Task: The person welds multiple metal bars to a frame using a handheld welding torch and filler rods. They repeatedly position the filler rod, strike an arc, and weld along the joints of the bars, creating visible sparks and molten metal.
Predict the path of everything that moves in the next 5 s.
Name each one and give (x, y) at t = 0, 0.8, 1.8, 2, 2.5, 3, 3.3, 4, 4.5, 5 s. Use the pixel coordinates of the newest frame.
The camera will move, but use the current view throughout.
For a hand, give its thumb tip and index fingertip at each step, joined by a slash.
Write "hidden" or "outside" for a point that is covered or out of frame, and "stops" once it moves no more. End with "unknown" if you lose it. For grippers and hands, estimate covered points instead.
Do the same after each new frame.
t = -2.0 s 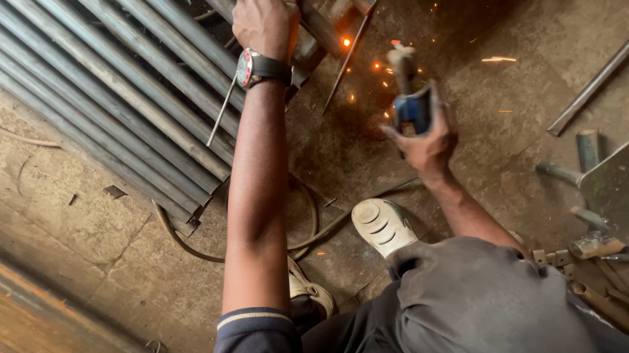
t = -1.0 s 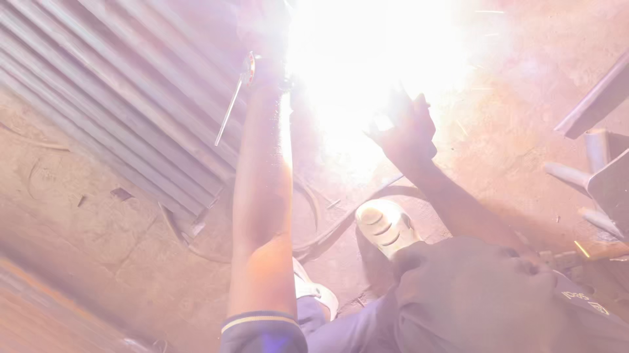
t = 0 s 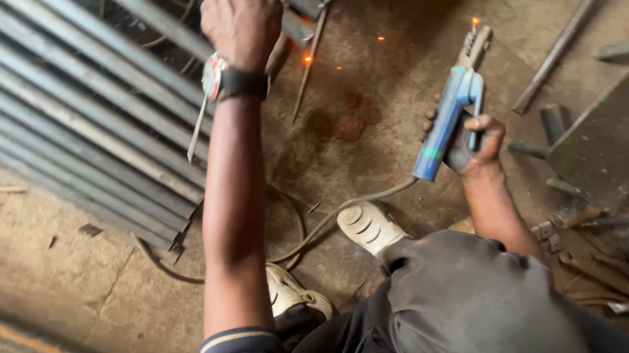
blue electrode holder with cable: (452, 106) (460, 81) (427, 129) (423, 129) (505, 121) (481, 131) stops
long welding electrode: (200, 118) (345, 62) (251, 120) (248, 118) (382, 69) (474, 35) (471, 37) stops
thin metal filler rod: (309, 61) (309, 61) (309, 61) (309, 61) (309, 61) (315, 56) (327, 72) (293, 241) (297, 169) (236, 174)
small rusty metal disc: hidden hidden hidden hidden hidden hidden hidden hidden (355, 116) (277, 101)
left hand: outside (353, 80)/(362, 64) (332, 115)/(343, 85) (329, 116)/(342, 85) (332, 135)/(334, 117) (307, 102)/(307, 104) (326, 120)/(320, 117) (196, 166)/(209, 141) (321, 199)/(329, 184) (266, 190)/(267, 180)
right hand: (474, 122)/(442, 99) (455, 107)/(472, 97) (428, 159)/(421, 148) (424, 159)/(425, 150) (494, 136)/(487, 124) (475, 130)/(476, 131) (474, 131)/(483, 129) (373, 105)/(377, 91) (361, 119)/(367, 115) (270, 110)/(273, 98)

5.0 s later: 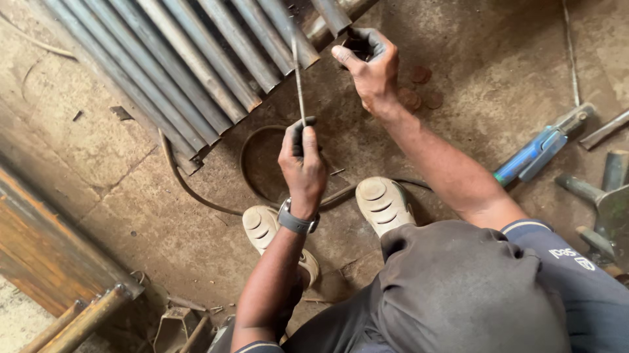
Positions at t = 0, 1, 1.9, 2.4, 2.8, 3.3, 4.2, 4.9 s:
blue electrode holder with cable: (541, 149) (541, 149) (541, 149) (541, 149) (541, 149) (541, 149) outside (514, 194)
long welding electrode: (570, 47) (570, 47) (570, 47) (570, 47) (570, 47) (570, 47) hidden (452, 64)
thin metal filler rod: (300, 90) (278, 73) (321, 88) (303, 80) (304, 78) (315, 65) (334, 91) (339, 102)
small rusty metal disc: (346, 45) (334, 71) (346, 30) (348, 30) (348, 30) (342, 30) stops
left hand: (309, 129)/(312, 120) (295, 126)/(301, 116) (327, 128)/(327, 126) (310, 123)/(307, 115) (320, 119)/(319, 120) (322, 117)/(322, 119) (327, 117)/(328, 119) (328, 117)/(329, 118)
right hand: (339, 49)/(346, 38) (344, 78)/(350, 37) (334, 41)/(351, 28) (338, 38)/(351, 30) (336, 38)/(350, 30) (535, 128)/(598, 116) outside/(621, 168) (537, 196)/(497, 184)

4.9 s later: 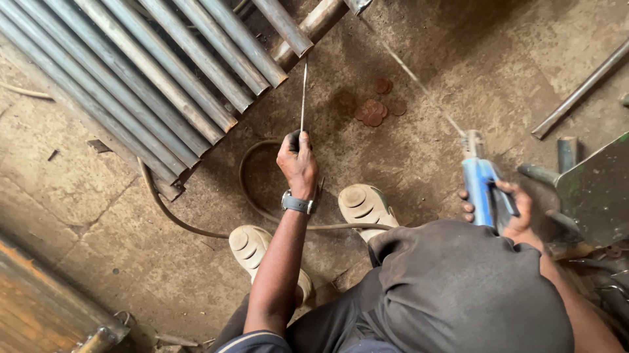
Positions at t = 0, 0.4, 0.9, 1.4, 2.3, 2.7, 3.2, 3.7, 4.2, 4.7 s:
blue electrode holder with cable: (482, 186) (471, 184) (474, 186) (480, 183) (500, 177) (550, 219) (507, 224) (506, 222) (506, 225) (530, 225)
long welding electrode: (411, 75) (401, 73) (409, 82) (407, 73) (424, 69) (460, 104) (404, 115) (403, 113) (408, 118) (434, 96)
right hand: (502, 186)/(467, 179) (494, 176)/(457, 174) (494, 178)/(459, 178) (499, 179)/(464, 178) (509, 186)/(480, 182) (528, 251)/(554, 218) (512, 245)/(552, 206) (511, 248)/(555, 209) (507, 247)/(554, 208) (508, 257)/(561, 218)

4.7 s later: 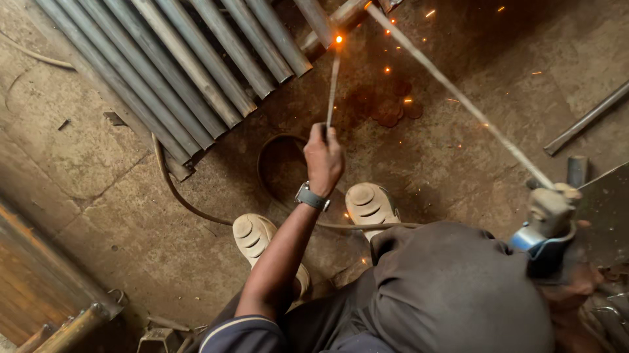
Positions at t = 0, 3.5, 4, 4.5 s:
blue electrode holder with cable: (546, 230) (507, 130) stops
long welding electrode: (460, 96) (565, 83) (554, 86) (554, 86)
small rusty metal disc: hidden hidden (424, 116) (396, 124)
right hand: (515, 265)/(571, 230) (508, 119)/(527, 118) (414, 117)/(424, 116) (408, 128)/(406, 115)

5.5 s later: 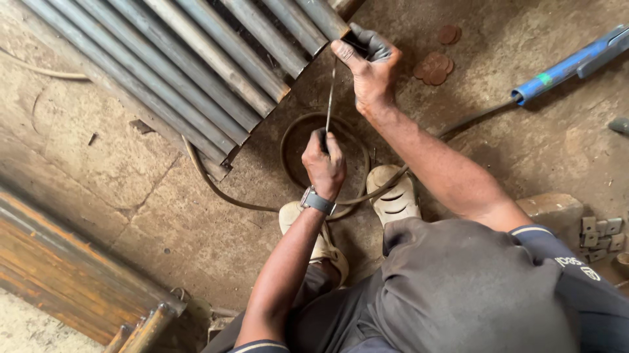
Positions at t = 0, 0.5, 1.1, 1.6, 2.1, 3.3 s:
blue electrode holder with cable: (580, 63) (580, 63) (580, 63) (614, 89) (560, 232) hidden
thin metal filler rod: (329, 104) (330, 101) (336, 91) (337, 90) (337, 92) hidden
left hand: (328, 131)/(328, 129) (326, 120)/(327, 125) (332, 118)/(334, 127) stops
right hand: (339, 44)/(347, 30) (337, 46)/(348, 29) (574, 54)/(611, 58) (609, 72)/(615, 69) (530, 267)/(573, 246) unknown

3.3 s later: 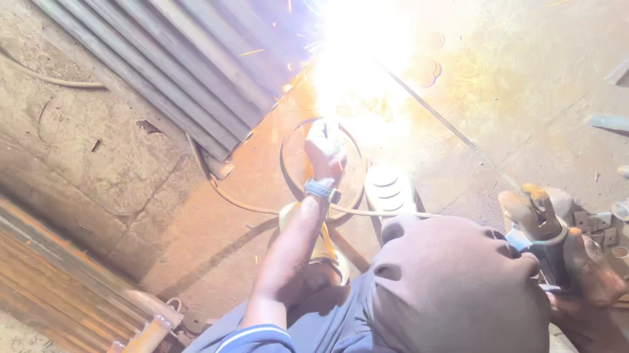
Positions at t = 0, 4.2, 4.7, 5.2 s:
small rusty metal disc: hidden hidden (428, 83) (376, 76)

